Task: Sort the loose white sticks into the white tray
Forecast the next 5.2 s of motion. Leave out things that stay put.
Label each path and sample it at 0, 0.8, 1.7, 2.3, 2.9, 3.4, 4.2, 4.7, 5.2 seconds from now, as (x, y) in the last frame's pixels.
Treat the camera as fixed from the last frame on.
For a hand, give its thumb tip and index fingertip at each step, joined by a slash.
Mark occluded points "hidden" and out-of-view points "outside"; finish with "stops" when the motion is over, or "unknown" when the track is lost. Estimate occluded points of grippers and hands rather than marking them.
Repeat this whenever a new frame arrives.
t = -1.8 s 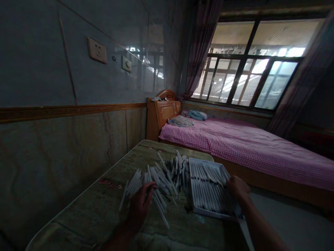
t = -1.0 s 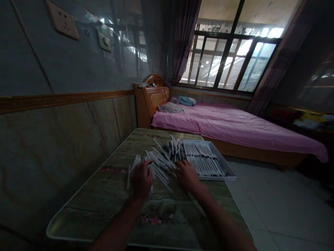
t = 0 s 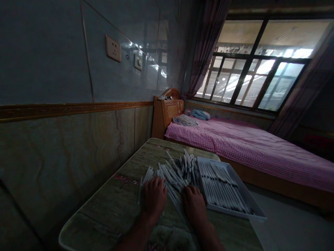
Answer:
left hand: (163, 187)/(165, 181) (163, 188)/(166, 182) (165, 188)/(168, 184) (165, 189)/(169, 184) (166, 189)/(169, 185) (167, 187)/(170, 182) (166, 178)/(166, 178) stops
right hand: (186, 194)/(183, 190) (186, 193)/(182, 191) (187, 194)/(184, 190) (187, 192)/(184, 189) (188, 192)/(187, 194) (189, 189)/(186, 190) (187, 196)/(185, 195) (189, 196)/(187, 196) (190, 197)/(188, 197)

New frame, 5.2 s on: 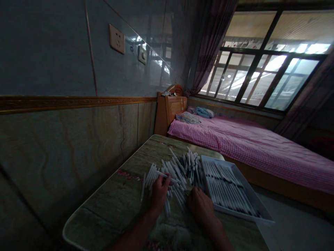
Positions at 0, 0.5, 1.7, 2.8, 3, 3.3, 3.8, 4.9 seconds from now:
white pen-like stick: (165, 176) (166, 176) (167, 176) (170, 174) (170, 175) (170, 175) (172, 177) (176, 181)
left hand: (171, 176)/(170, 177) (169, 173)/(169, 176) (169, 172)/(168, 176) (168, 174)/(168, 173) (170, 175)/(169, 174) (170, 175)/(170, 175) (174, 177)/(172, 177) (180, 180)/(176, 180)
right hand: (194, 196)/(192, 196) (193, 195)/(192, 196) (189, 191)/(184, 190) (202, 192)/(195, 184) (200, 192)/(194, 185) (197, 191)/(193, 189) (195, 189)/(192, 190) (187, 189)/(185, 188)

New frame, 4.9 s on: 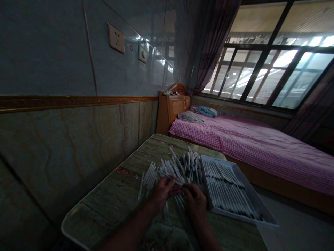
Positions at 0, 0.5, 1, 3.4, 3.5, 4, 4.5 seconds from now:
white pen-like stick: (173, 181) (170, 181) (173, 184) (178, 185) (196, 180) (197, 174) (194, 172)
left hand: (177, 179)/(174, 179) (176, 181)/(174, 181) (180, 184)/(176, 185) (180, 190)/(180, 186) (180, 183)/(184, 179) (194, 171)/(195, 170) (195, 166)/(195, 164)
right hand: (185, 189)/(183, 188) (185, 189)/(183, 190) (189, 197)/(184, 191) (186, 190)/(184, 199) (195, 185)/(190, 194) (198, 183)/(192, 184) (196, 182)/(190, 184)

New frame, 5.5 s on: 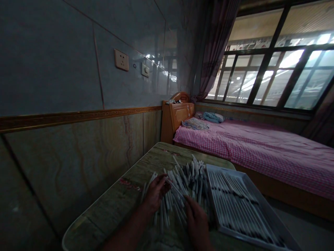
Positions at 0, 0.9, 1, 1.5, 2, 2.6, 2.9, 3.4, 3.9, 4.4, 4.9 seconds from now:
white pen-like stick: (176, 190) (177, 194) (176, 192) (239, 187) hidden hidden hidden hidden hidden hidden hidden
white pen-like stick: hidden hidden hidden hidden hidden hidden hidden hidden (172, 188) (165, 181) (166, 184)
left hand: (167, 178)/(165, 176) (171, 181)/(170, 179) (170, 180)/(169, 175) (173, 187)/(172, 182) (170, 184)/(170, 181) (171, 188)/(175, 186) (174, 190)/(177, 188) (175, 187)/(178, 191) (173, 183)/(174, 184) (170, 182)/(168, 183) (166, 180)/(165, 183)

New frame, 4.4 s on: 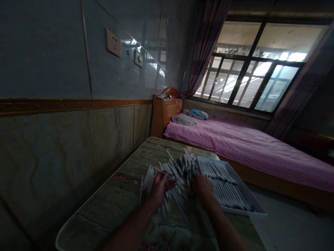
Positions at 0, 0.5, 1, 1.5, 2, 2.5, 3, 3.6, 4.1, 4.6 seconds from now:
white pen-like stick: (164, 173) (165, 175) (166, 175) (179, 187) (171, 179) stops
left hand: (169, 173)/(166, 174) (165, 171)/(163, 175) (169, 173)/(166, 175) (184, 188)/(183, 187) (173, 176)/(171, 177) (173, 176)/(171, 177) (172, 175)/(170, 176) (174, 177)/(172, 177) stops
right hand: (197, 181)/(195, 183) (187, 197)/(182, 191) (186, 196)/(180, 192) (182, 192)/(186, 177) (208, 203)/(206, 207) (201, 198)/(198, 198) (186, 186)/(185, 183) (184, 185)/(182, 181) (184, 185)/(183, 182) (183, 187)/(182, 185)

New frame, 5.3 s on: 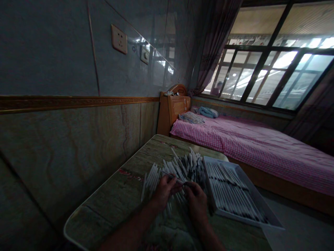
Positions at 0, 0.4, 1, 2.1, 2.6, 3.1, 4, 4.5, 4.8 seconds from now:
right hand: (186, 187)/(185, 184) (186, 186)/(185, 184) (186, 186)/(185, 184) (186, 186)/(185, 184) (186, 186)/(183, 182) (186, 185)/(184, 182) (186, 186)/(183, 190) (186, 187)/(184, 192) (187, 188)/(184, 194)

